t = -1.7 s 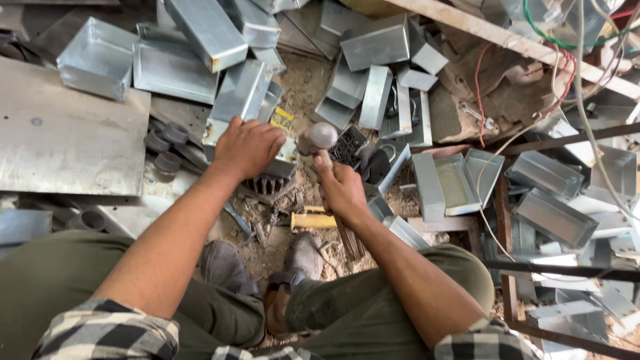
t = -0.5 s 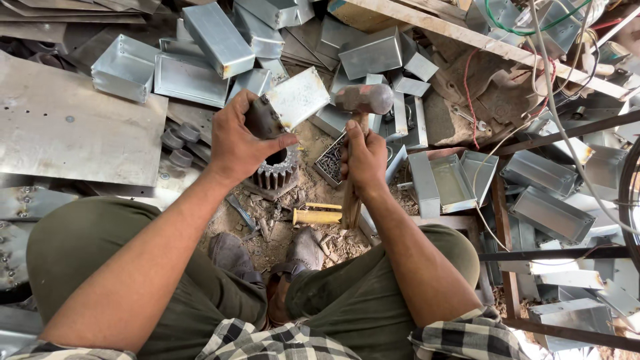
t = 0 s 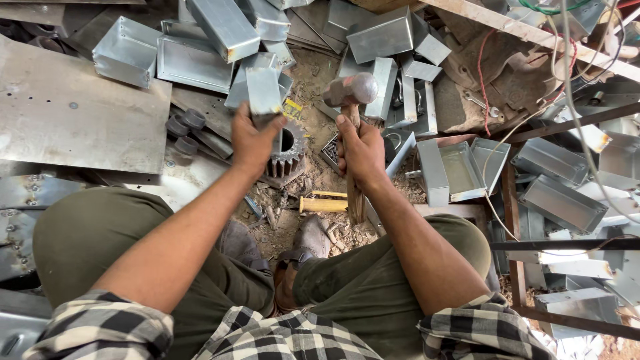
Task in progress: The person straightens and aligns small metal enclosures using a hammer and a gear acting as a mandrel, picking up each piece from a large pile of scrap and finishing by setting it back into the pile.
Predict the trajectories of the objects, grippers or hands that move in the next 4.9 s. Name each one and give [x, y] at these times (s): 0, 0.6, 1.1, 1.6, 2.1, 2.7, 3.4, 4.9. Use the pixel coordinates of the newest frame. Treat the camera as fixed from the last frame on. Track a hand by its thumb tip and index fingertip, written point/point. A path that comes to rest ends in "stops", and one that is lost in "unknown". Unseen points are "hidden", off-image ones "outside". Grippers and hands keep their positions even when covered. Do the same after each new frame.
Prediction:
wooden-handled sledge hammer: [352, 118] [346, 122] [325, 122] [299, 134] [339, 126] [325, 135] [345, 170] [316, 166]
open galvanized metal box: [263, 95] [268, 103] [267, 103] [261, 102] [269, 103] [273, 106] [267, 117] [233, 117]
left hand: [286, 118]/[269, 105] [286, 131]/[281, 127] [286, 131]/[281, 127] [279, 135]/[270, 135] [288, 131]/[283, 133] [298, 133]/[288, 138] [244, 86]/[254, 88] [187, 73]/[206, 75]
right hand: [343, 117]/[344, 139] [334, 119]/[333, 139] [315, 127]/[317, 142] [284, 143]/[304, 152] [326, 129]/[328, 147] [306, 139]/[313, 148] [330, 158]/[333, 172] [315, 185]/[315, 152]

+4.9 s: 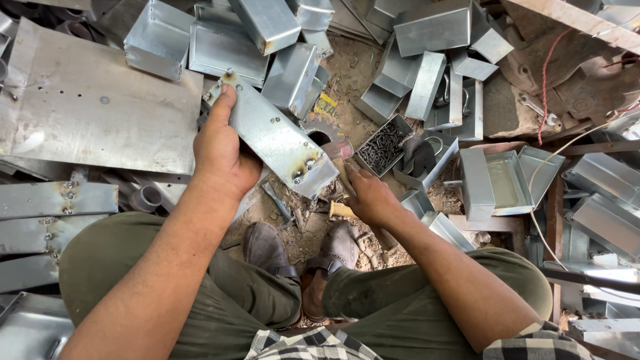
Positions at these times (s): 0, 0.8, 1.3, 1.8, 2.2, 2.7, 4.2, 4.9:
wooden-handled sledge hammer: [350, 180] [374, 166] [388, 139] [405, 128] [433, 195] [422, 202] [408, 218] [408, 228]
open galvanized metal box: [272, 135] [282, 140] [304, 160] [296, 144] [306, 145] [307, 142] [312, 146] [312, 146]
left hand: [225, 87]/[244, 86] [285, 116]/[283, 109] [323, 121]/[313, 117] [285, 150]/[266, 138] [290, 149]/[278, 139] [291, 148]/[281, 136] [273, 220]/[283, 213] [277, 215]/[284, 200]
right hand: [348, 201]/[350, 164] [361, 195]/[376, 152] [390, 172]/[398, 159] [401, 171]/[405, 150] [418, 225]/[413, 214] [414, 214]/[407, 212] [409, 216]/[390, 222] [408, 217]/[393, 230]

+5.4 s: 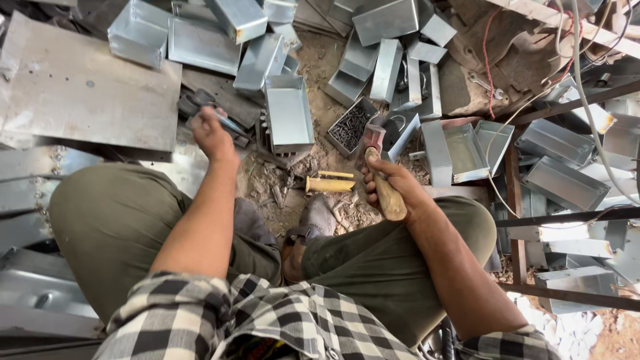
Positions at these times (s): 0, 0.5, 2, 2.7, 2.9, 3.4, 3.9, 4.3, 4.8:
wooden-handled sledge hammer: [378, 167] [391, 122] [366, 149] [365, 148] [367, 144] [375, 135] [382, 134] [378, 137] [358, 147]
steel chisel: [220, 120] [247, 52] [289, 82] [290, 81] [290, 83] [291, 84] [288, 82] [288, 80] [288, 86]
left hand: [213, 108]/[212, 111] [245, 37]/[236, 21] [295, 99]/[289, 90] [295, 98]/[285, 92] [295, 101]/[281, 99] [293, 104]/[283, 99] [291, 102]/[278, 94] [289, 103]/[280, 95] [292, 105]/[285, 98]
right hand: [371, 159]/[368, 170] [391, 152]/[377, 134] [357, 161]/[356, 163] [354, 160]/[355, 162] [352, 161]/[354, 162] [354, 159]/[361, 158] [358, 161]/[363, 162] [357, 163]/[362, 163] [345, 161]/[349, 168]

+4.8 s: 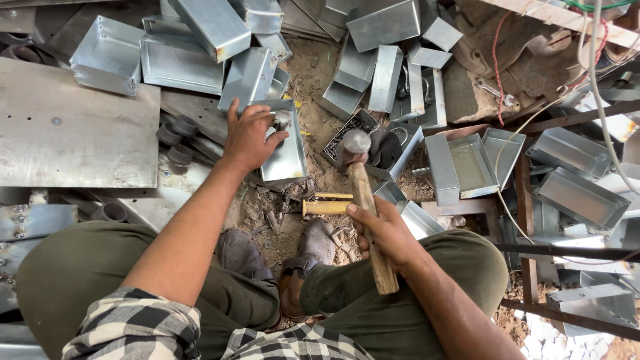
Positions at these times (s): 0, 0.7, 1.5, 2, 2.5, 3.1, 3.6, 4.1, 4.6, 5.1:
wooden-handled sledge hammer: [362, 190] [330, 108] [340, 113] [358, 168] [362, 174] stops
open galvanized metal box: [281, 142] [281, 142] [281, 142] [281, 142] [275, 143] [239, 103] [278, 107] [275, 143] [282, 143] [282, 143]
steel chisel: [281, 122] [288, 126] [284, 124] [224, 113] [241, 135] [245, 120] [250, 104] [251, 132] [242, 129] [281, 114]
left hand: [287, 136]/[278, 126] [293, 139]/[285, 132] [293, 140]/[287, 131] [241, 103]/[240, 109] [258, 150]/[246, 145] [242, 96]/[268, 107] [249, 101]/[272, 103] [259, 145]/[246, 132] [239, 104]/[243, 107] [288, 122]/[283, 112]
right hand: [349, 207]/[353, 211] [325, 128]/[322, 151] [335, 138]/[346, 164] [349, 164]/[352, 182] [353, 166]/[354, 184] stops

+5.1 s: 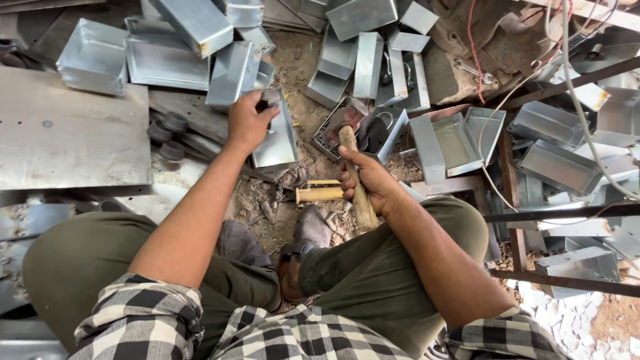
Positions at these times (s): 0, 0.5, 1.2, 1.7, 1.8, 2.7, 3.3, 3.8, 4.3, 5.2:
wooden-handled sledge hammer: [350, 152] [348, 150] [350, 151] [349, 151] [350, 152] [343, 118] [318, 94] [343, 123] [346, 117] [298, 99]
steel chisel: [269, 101] [267, 103] [269, 105] [269, 105] [269, 106] [274, 108] [269, 111] [262, 100] [269, 103] [269, 118]
left hand: [277, 109]/[271, 99] [278, 109]/[272, 100] [279, 112]/[271, 110] [280, 114]/[273, 111] [280, 115]/[272, 109] [282, 119]/[272, 109] [282, 115]/[275, 107] [273, 110]/[268, 101] [279, 116]/[267, 108] [279, 122]/[272, 113]
right hand: [343, 148]/[346, 164] [342, 147]/[344, 165] [342, 149]/[345, 165] [342, 149]/[345, 167] [343, 150]/[345, 166] [344, 138]/[343, 159] [312, 116]/[323, 138] [331, 143]/[340, 154] [332, 138]/[341, 151] [296, 105]/[307, 135]

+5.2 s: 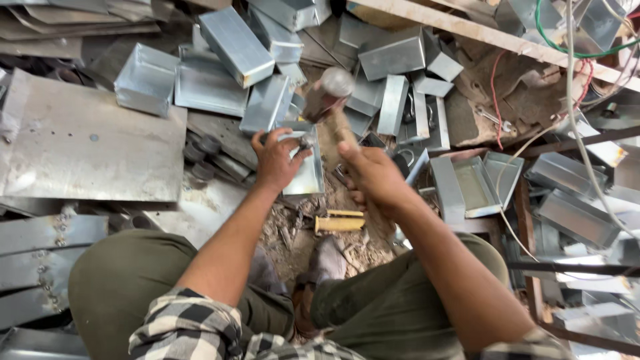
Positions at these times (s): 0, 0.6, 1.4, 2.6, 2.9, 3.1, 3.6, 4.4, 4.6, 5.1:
wooden-handled sledge hammer: [344, 135] [388, 146] [491, 105] [404, 129] [385, 103] [333, 140] [391, 126] [350, 123] [376, 111] [328, 144]
steel chisel: [304, 144] [301, 134] [308, 143] [303, 135] [303, 134] [299, 136] [297, 133] [298, 127] [299, 136] hidden
right hand: [342, 141]/[348, 169] [383, 158]/[379, 180] [452, 146]/[421, 153] [406, 152]/[389, 177] [379, 127]/[356, 151] [338, 153]/[342, 182] [387, 154]/[375, 170] [349, 146]/[354, 169] [372, 134]/[368, 156] [328, 160]/[337, 183]

